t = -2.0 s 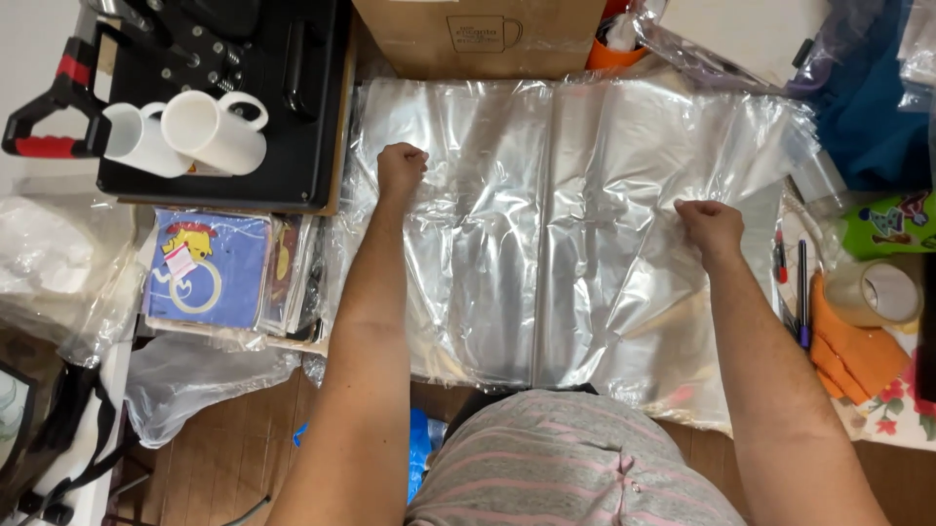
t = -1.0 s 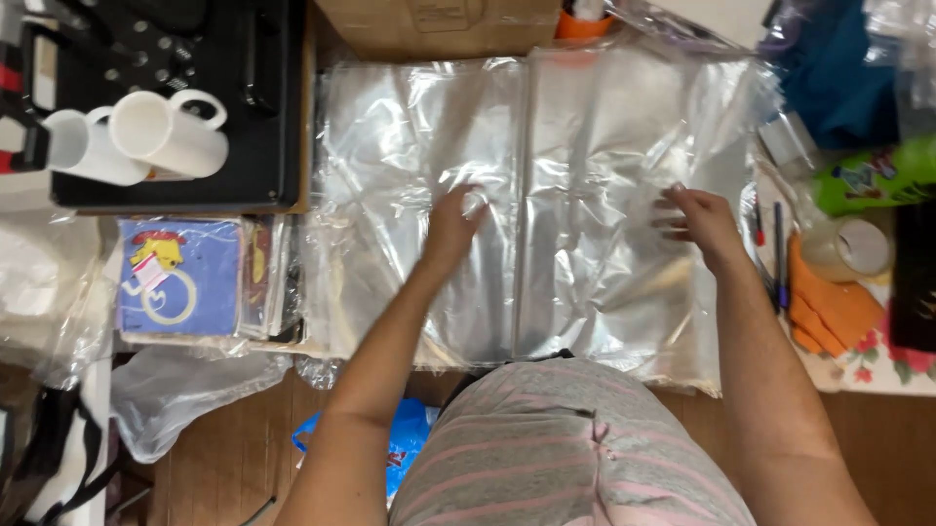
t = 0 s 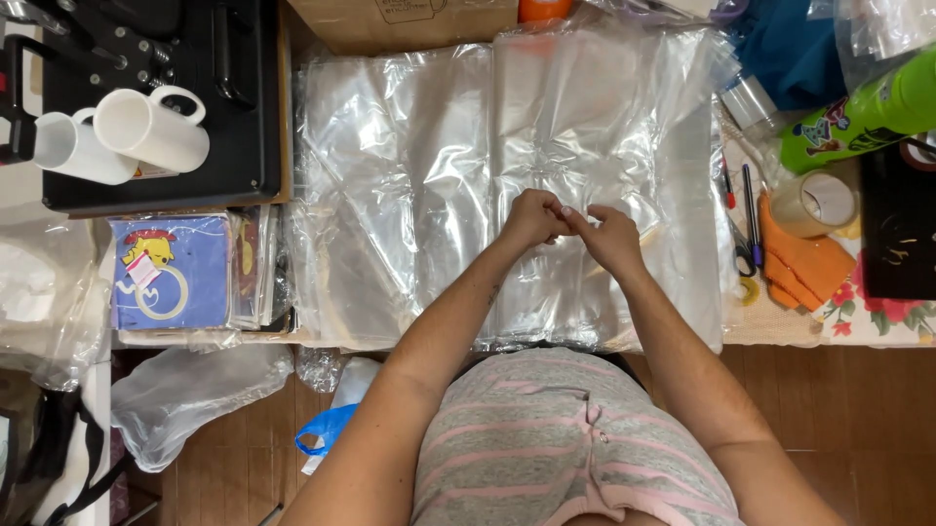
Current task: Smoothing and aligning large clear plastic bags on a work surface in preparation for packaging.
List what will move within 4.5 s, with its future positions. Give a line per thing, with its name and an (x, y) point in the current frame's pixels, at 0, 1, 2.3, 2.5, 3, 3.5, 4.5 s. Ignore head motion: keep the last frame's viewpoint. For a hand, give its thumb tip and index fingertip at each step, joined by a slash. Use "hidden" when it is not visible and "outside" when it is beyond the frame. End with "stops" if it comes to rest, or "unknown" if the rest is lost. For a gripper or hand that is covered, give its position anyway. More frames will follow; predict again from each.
left hand: (571, 230)/(566, 221) (346, 245)/(344, 239) (566, 188)/(561, 192) (542, 207)/(549, 205) (509, 206)/(501, 201) (527, 185)/(519, 202) (519, 207)/(506, 199)
right hand: (558, 208)/(585, 212) (641, 214)/(638, 216) (548, 214)/(566, 220) (542, 218)/(562, 226) (568, 208)/(576, 211) (577, 211)/(581, 207) (559, 226)/(579, 213)

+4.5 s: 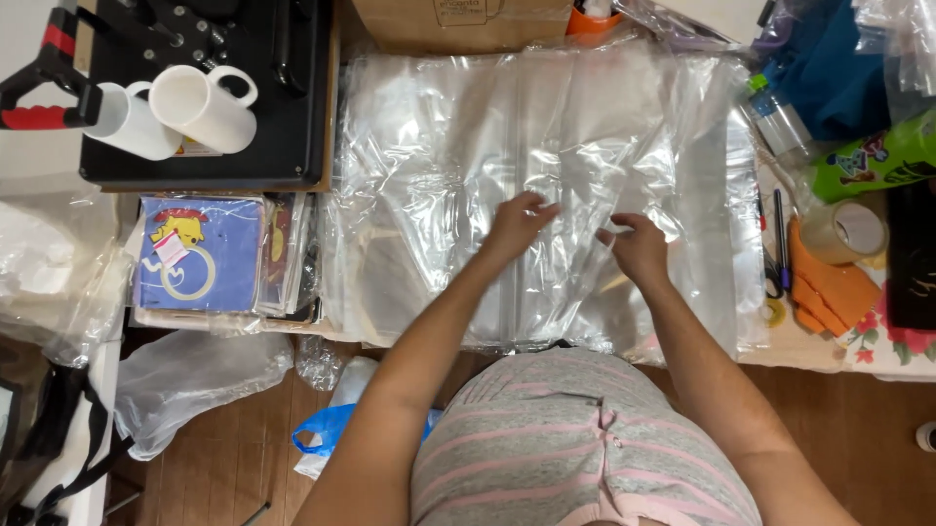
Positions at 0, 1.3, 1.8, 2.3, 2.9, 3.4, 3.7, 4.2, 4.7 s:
left hand: (560, 207)/(544, 200) (604, 200)/(579, 206) (546, 205)/(542, 199) (377, 213)/(376, 205) (389, 223)/(374, 211) (405, 188)/(405, 184) (369, 234)/(366, 227) (570, 272)/(565, 222) (618, 309)/(625, 255)
right hand: (596, 229)/(615, 218) (608, 224)/(628, 209) (593, 215)/(610, 210) (623, 211)/(627, 211) (596, 206)/(606, 207) (479, 284)/(465, 256) (594, 251)/(599, 220) (640, 236)/(679, 199) (652, 255)/(691, 239)

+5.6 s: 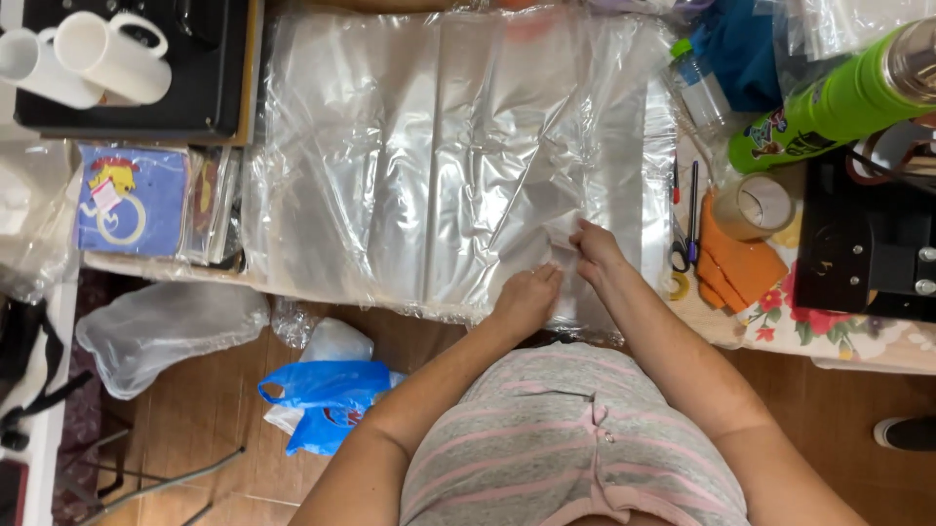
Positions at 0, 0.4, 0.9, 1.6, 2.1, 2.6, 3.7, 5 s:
left hand: (554, 295)/(560, 274) (547, 287)/(534, 276) (473, 238)/(467, 233) (284, 270)/(276, 269) (540, 256)/(540, 220) (523, 227)/(522, 222) (322, 246)/(318, 239) (522, 266)/(543, 249)
right hand: (565, 239)/(578, 217) (568, 213)/(574, 219) (552, 254)/(563, 224) (568, 247)/(585, 227) (541, 211)/(556, 210) (531, 225)/(550, 213) (550, 247)/(555, 231) (548, 226)/(570, 200)

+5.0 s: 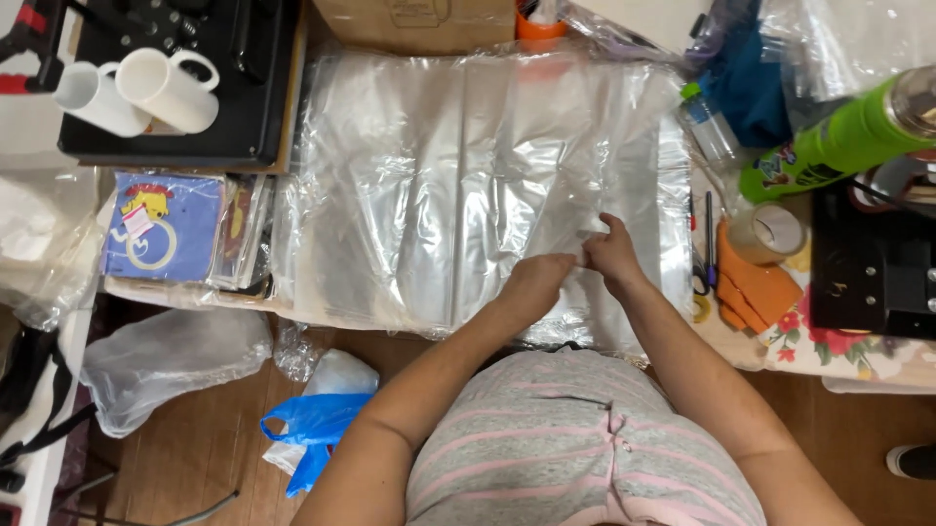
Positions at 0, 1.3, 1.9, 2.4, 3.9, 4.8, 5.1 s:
left hand: (556, 282)/(577, 265) (309, 293)/(307, 294) (564, 275)/(560, 233) (547, 249)/(543, 246) (573, 263)/(562, 246) (363, 253)/(363, 249) (328, 268)/(311, 265)
right hand: (584, 242)/(602, 218) (589, 255)/(597, 249) (558, 238)/(570, 232) (539, 235)/(550, 238) (555, 237)/(561, 241) (589, 259)/(596, 258) (594, 259)/(601, 258)

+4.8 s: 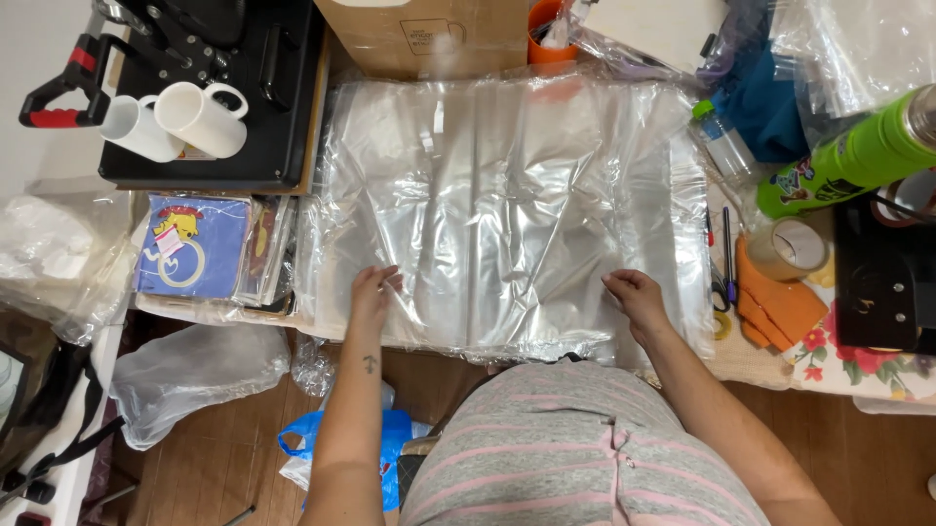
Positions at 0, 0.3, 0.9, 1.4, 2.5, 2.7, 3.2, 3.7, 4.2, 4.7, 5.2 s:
left hand: (378, 270)/(378, 266) (344, 285)/(329, 282) (585, 273)/(582, 263) (561, 262)/(558, 257) (548, 275)/(543, 273) (545, 287)/(537, 279) (481, 258)/(478, 253) (329, 305)/(324, 304) (342, 296)/(323, 283) (581, 242)/(558, 239) (516, 240)/(517, 238)
right hand: (600, 274)/(608, 274) (606, 274)/(613, 274) (573, 255)/(578, 261) (577, 263)/(592, 251) (579, 261)/(588, 273) (575, 246)/(582, 272) (594, 269)/(599, 273) (602, 279)/(610, 282) (604, 284)/(610, 287) (555, 265)/(571, 269) (568, 266)/(583, 274)

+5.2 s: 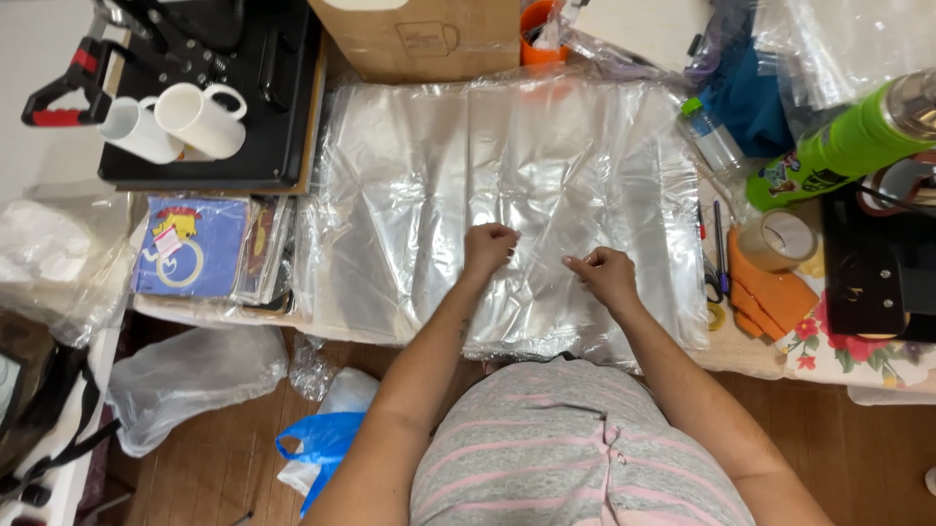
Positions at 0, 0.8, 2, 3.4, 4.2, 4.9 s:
left hand: (515, 237)/(516, 236) (318, 277)/(322, 285) (486, 193)/(474, 180) (527, 264)/(530, 244) (348, 281)/(346, 285) (572, 262)/(567, 227)
right hand: (565, 262)/(581, 270) (598, 275)/(623, 271) (600, 250)/(620, 237) (540, 246)/(559, 239) (592, 253)/(587, 259) (575, 238)/(565, 243)

